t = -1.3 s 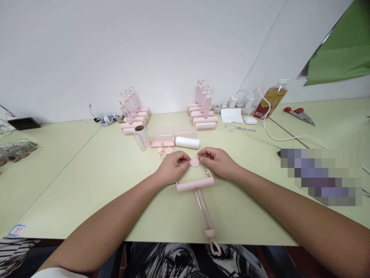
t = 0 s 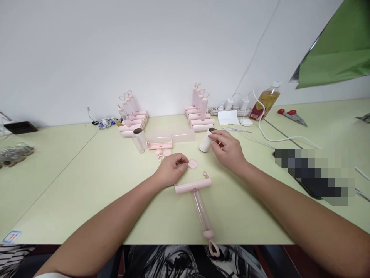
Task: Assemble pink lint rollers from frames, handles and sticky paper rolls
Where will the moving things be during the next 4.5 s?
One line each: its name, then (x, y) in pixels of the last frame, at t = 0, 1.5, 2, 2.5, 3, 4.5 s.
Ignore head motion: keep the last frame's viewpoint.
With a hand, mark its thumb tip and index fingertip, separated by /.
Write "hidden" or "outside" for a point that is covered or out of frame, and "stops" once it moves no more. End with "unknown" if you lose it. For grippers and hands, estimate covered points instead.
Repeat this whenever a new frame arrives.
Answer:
pink lint roller frame: (193, 185) (193, 163) (195, 167) stops
clear handle tube: (202, 211) (207, 179) (202, 172) (201, 171) hidden hidden
pink heart-loop handle cap: (212, 243) (223, 191) (234, 191) hidden hidden hidden
left hand: (187, 165)/(189, 165) (192, 167)/(185, 173) (196, 171)/(190, 175) stops
right hand: (213, 142)/(207, 138) (198, 161)/(195, 162) (197, 177)/(197, 180) (198, 173)/(197, 178) (197, 173)/(196, 176) (195, 172)/(201, 177)

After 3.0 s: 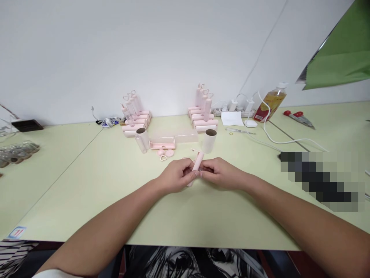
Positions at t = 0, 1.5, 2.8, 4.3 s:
right hand: (199, 174)/(198, 177) (197, 174)/(204, 178) stops

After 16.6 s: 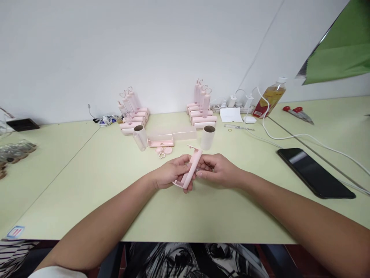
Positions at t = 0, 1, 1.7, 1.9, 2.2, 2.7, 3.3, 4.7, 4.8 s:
pink lint roller frame: (191, 169) (187, 169) (189, 180) (187, 185) (186, 182) (187, 137) (192, 138) (187, 139) (187, 139)
clear handle tube: (198, 170) (198, 170) (208, 179) (207, 183) (204, 182) (199, 180) (198, 176) (188, 175) (186, 174)
left hand: (195, 164)/(196, 166) (192, 168)/(197, 168) (193, 188)/(193, 188) (186, 194)/(190, 196) (188, 190)/(191, 191) (179, 139)/(180, 139) (192, 141)/(191, 141) (202, 184)/(193, 180) (200, 182)/(193, 180)
right hand: (197, 174)/(198, 174) (197, 177)/(190, 180) (197, 194)/(186, 190) (201, 200)/(203, 196) (199, 186)/(208, 186) (196, 190)/(209, 186) (194, 183)/(206, 181) (196, 176)/(207, 184) (197, 176)/(205, 184)

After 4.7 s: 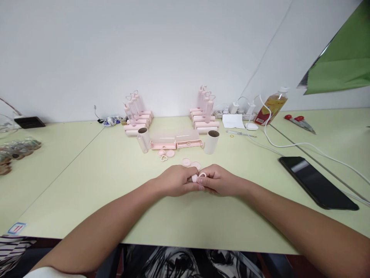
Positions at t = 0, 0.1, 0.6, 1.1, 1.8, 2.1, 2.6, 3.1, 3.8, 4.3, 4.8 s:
clear handle tube: (190, 179) (188, 178) (187, 165) (196, 170) (202, 162) (207, 159) (216, 149) stops
pink heart-loop handle cap: (199, 178) (201, 178) (201, 172) (200, 162) (206, 170) stops
left hand: (203, 188)/(195, 184) (202, 187)/(194, 184) (191, 163)/(190, 164) (190, 157)/(185, 160) (194, 164)/(187, 162) (197, 169)/(192, 167) (196, 176)/(193, 177) stops
right hand: (198, 180)/(208, 189) (199, 180)/(207, 188) (201, 172)/(216, 176) (198, 163)/(204, 169) (201, 168)/(198, 157) (205, 161)/(205, 157) (211, 150)/(219, 155) (210, 153)/(216, 154) (200, 178)/(208, 181) (198, 183)/(202, 185) (198, 183)/(201, 185)

